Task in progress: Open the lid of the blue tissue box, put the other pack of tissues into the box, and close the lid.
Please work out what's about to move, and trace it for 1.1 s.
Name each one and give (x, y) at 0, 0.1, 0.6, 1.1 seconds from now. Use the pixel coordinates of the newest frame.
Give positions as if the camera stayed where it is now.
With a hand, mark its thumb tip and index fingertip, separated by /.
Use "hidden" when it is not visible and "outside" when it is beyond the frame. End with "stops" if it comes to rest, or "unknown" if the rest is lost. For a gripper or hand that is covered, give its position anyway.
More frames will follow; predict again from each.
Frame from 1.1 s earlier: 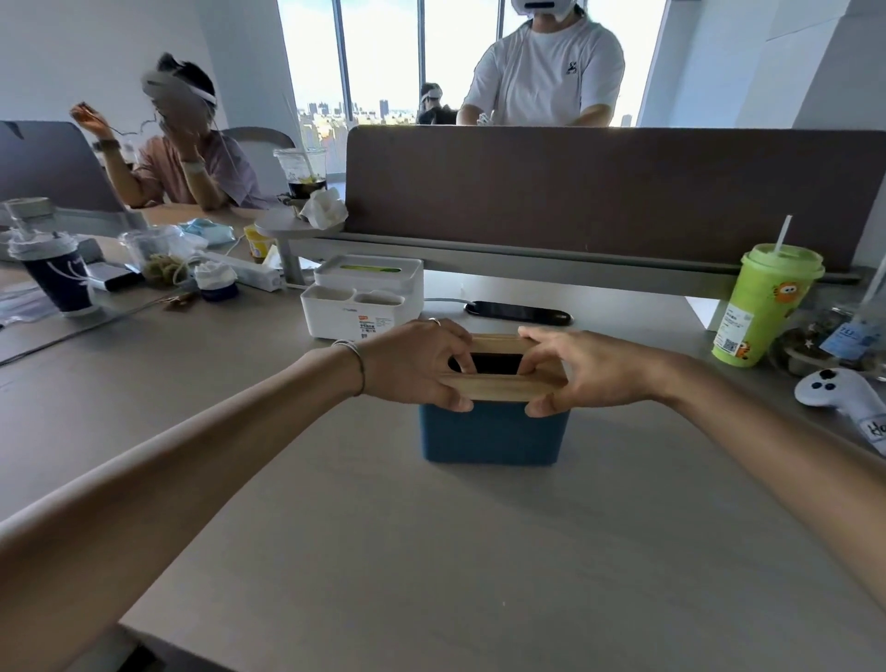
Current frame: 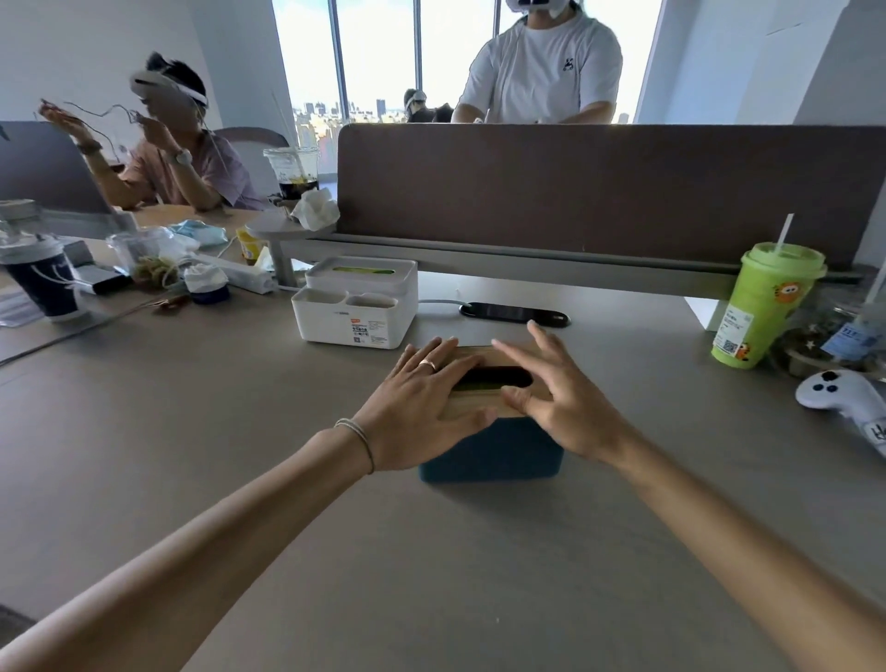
wooden slotted lid: (490, 380) (493, 374) (489, 325) (494, 290)
blue tissue box: (491, 445) (491, 445) (486, 381) (485, 326)
left hand: (493, 407)/(487, 350) (477, 396)/(473, 343) (485, 333)/(484, 308) (483, 288)/(489, 279)
right hand: (501, 386)/(496, 334) (510, 382)/(533, 321) (495, 335)/(501, 306) (485, 300)/(488, 287)

